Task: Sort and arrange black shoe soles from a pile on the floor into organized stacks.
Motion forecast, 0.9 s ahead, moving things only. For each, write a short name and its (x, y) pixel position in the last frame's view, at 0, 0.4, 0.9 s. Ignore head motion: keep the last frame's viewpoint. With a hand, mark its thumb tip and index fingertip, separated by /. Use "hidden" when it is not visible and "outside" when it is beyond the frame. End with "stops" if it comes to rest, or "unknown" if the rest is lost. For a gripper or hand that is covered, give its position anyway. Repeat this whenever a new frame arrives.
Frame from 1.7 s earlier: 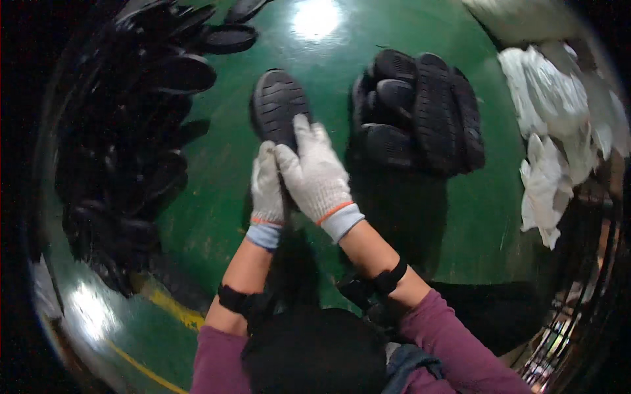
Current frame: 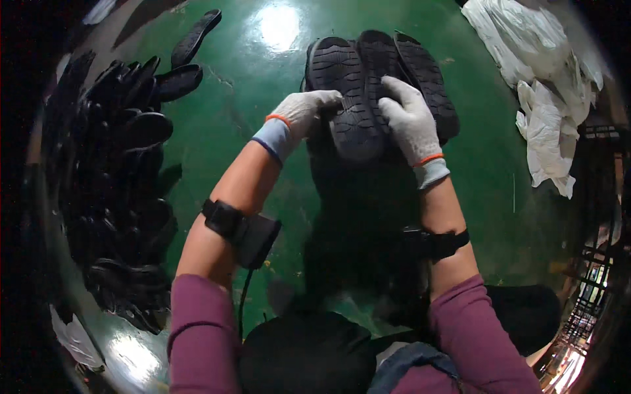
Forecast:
left hand: (331, 97)/(340, 102) (325, 92)/(330, 102) (154, 209)/(149, 196)
right hand: (378, 105)/(382, 83) (391, 83)/(396, 69) (266, 133)/(253, 116)

